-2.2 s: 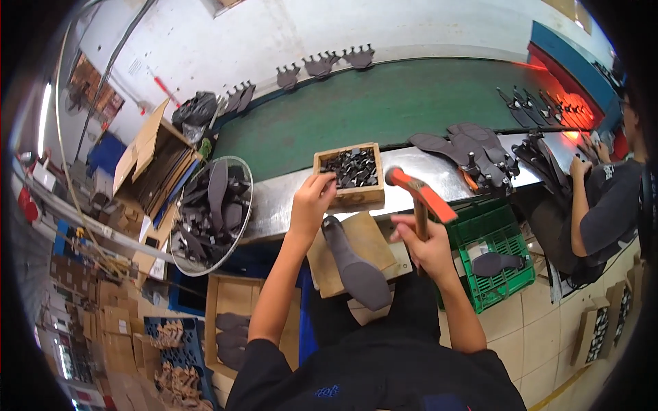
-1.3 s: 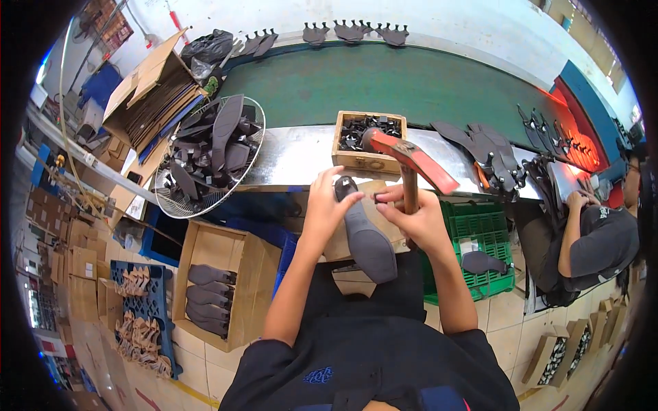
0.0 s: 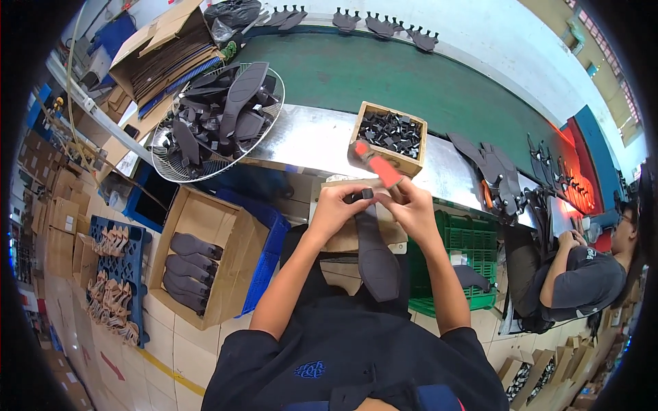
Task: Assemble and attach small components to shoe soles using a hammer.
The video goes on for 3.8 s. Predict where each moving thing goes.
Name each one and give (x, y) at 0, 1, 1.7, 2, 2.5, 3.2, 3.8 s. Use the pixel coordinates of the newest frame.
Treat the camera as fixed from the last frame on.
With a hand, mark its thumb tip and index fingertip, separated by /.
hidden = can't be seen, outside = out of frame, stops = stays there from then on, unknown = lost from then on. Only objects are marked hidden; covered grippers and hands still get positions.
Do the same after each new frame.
red-headed hammer with wooden handle: (387, 177) (399, 214) (380, 196) (373, 216) stops
dark gray heeled shoe sole: (374, 250) (373, 248) (381, 313) (379, 348) (387, 387) (383, 392) (385, 381)
small black heel tip: (367, 193) hidden (386, 267) (397, 298) (426, 355) (424, 349) (410, 319)
left hand: (370, 203)/(368, 190) (367, 214)/(347, 170) (384, 284)/(390, 275) (392, 317)/(401, 313) (400, 368)/(413, 366) (398, 369)/(410, 362) (401, 335)/(412, 347)
right hand: (381, 198)/(380, 179) (405, 242)/(409, 212) (405, 227)/(391, 199) (414, 309)/(391, 283) (422, 356)/(418, 335) (419, 363)/(416, 332) (430, 320)/(390, 319)

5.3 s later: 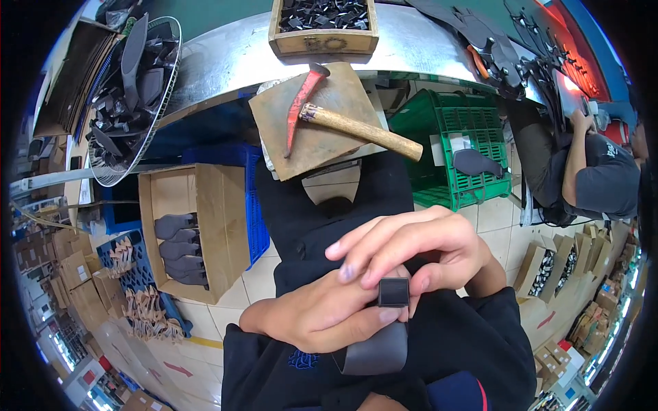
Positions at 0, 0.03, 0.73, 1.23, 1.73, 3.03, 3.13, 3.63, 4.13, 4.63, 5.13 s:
dark gray heeled shoe sole: (375, 342) (374, 343) (362, 356) (369, 345) (390, 355) (393, 359) (393, 359) (402, 359) (395, 357) (406, 215) (468, 169)
dark gray heeled shoe sole: hidden hidden hidden hidden hidden hidden hidden hidden hidden (531, 44) (511, 55)
small black heel tip: (394, 292) (393, 293) (382, 304) (384, 278) (426, 288) (418, 291) (419, 294) (425, 296) (414, 294) (371, 140) hidden
left hand: (392, 317)/(411, 310) (391, 319)/(411, 310) (385, 332)/(393, 331) (392, 314)/(396, 318) (419, 314)/(423, 334) (415, 322)/(425, 331) (415, 323)/(426, 331) (419, 327)/(438, 324) (412, 327)/(432, 321) (405, 161)/(408, 145) (507, 75)/(496, 43)
right hand: (428, 299)/(368, 279) (421, 303)/(370, 282) (397, 335)/(356, 298) (403, 292)/(359, 270) (441, 317)/(400, 278) (468, 319)/(393, 299) (472, 321)/(392, 302) (473, 308)/(399, 305) (455, 321)/(386, 306) (443, 211)/(401, 163) (481, 168)/(480, 170)

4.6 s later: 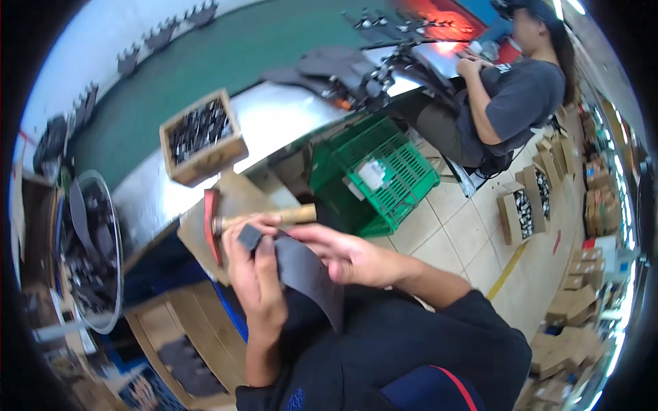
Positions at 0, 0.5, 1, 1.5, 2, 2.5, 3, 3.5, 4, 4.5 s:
red-headed hammer with wooden handle: (232, 223) (232, 223) (232, 223) (232, 223) (230, 225) (390, 194) (340, 157) (284, 181) (271, 173) (232, 162)
dark gray heeled shoe sole: (303, 275) (393, 183) (400, 174) stops
dark gray heeled shoe sole: (334, 70) (356, 73) (189, 37) (76, 281) (75, 274) stops
dark gray heeled shoe sole: hidden hidden (348, 72) (364, 18) (145, 319) (224, 232) (217, 228) (217, 228) (241, 231) (267, 249)
small black heel tip: hidden hidden hidden hidden hidden hidden (184, 148) (241, 244) (240, 216) (218, 191)
left hand: (280, 239)/(281, 224) (364, 91)/(343, 69) (170, 27)/(172, 22) (84, 268)/(66, 270) (153, 314)/(107, 261) (197, 187)/(175, 175) (179, 150)/(180, 150) (233, 263)/(225, 251) (203, 193)/(188, 185) (230, 206)/(219, 201)
right hand: (323, 260)/(289, 236) (402, 176)/(403, 178) (384, 107)/(393, 94) (362, 47)/(376, 38) (249, 233)/(252, 195) (366, 211)/(371, 222) (316, 175)/(306, 170) (247, 258)/(231, 233) (248, 222)/(242, 209) (227, 190)/(217, 185)

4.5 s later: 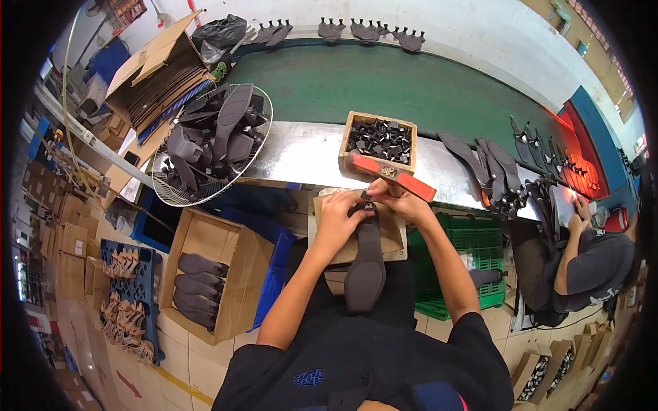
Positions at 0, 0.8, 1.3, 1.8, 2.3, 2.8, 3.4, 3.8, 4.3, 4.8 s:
red-headed hammer with wooden handle: (394, 184) (378, 191) (380, 208) (414, 200) (398, 218) (392, 215) (374, 207) (359, 239) stops
dark gray heeled shoe sole: (366, 262) (366, 262) (366, 265) (365, 265) (367, 266) (369, 264) (370, 316) (368, 374) (375, 359) (187, 165)
small black heel tip: (366, 195) (362, 201) (363, 204) (364, 206) hidden hidden (368, 265) (384, 328) hidden hidden
left hand: (367, 212)/(361, 202) (365, 212)/(357, 203) (367, 215)/(363, 200) (365, 215)/(366, 201) (367, 212)/(369, 200) (368, 226)/(340, 172) (368, 281)/(370, 273) (375, 345)/(380, 339) (390, 334)/(402, 325) (162, 163)/(159, 160)
right hand: (373, 199)/(369, 191) (369, 200)/(362, 194) (378, 208)/(373, 199) (411, 231)/(415, 196) (395, 246)/(399, 212) (392, 246)/(389, 212) (397, 237)/(382, 209) (389, 338)/(372, 309) (407, 325)/(402, 307) (519, 185)/(526, 188)

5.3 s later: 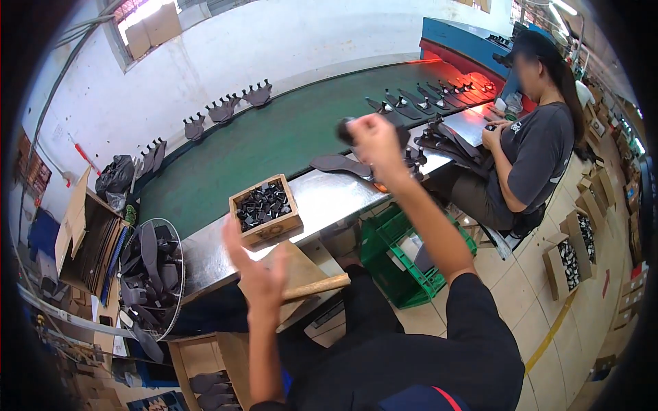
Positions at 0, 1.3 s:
red-headed hammer with wooden handle: (295, 293) (412, 278)
dark gray heeled shoe sole: (360, 133) (295, 294)
left hand: (266, 243)/(232, 220) (251, 218)/(249, 217)
right hand: (359, 124)/(361, 130) (399, 281)/(404, 289)

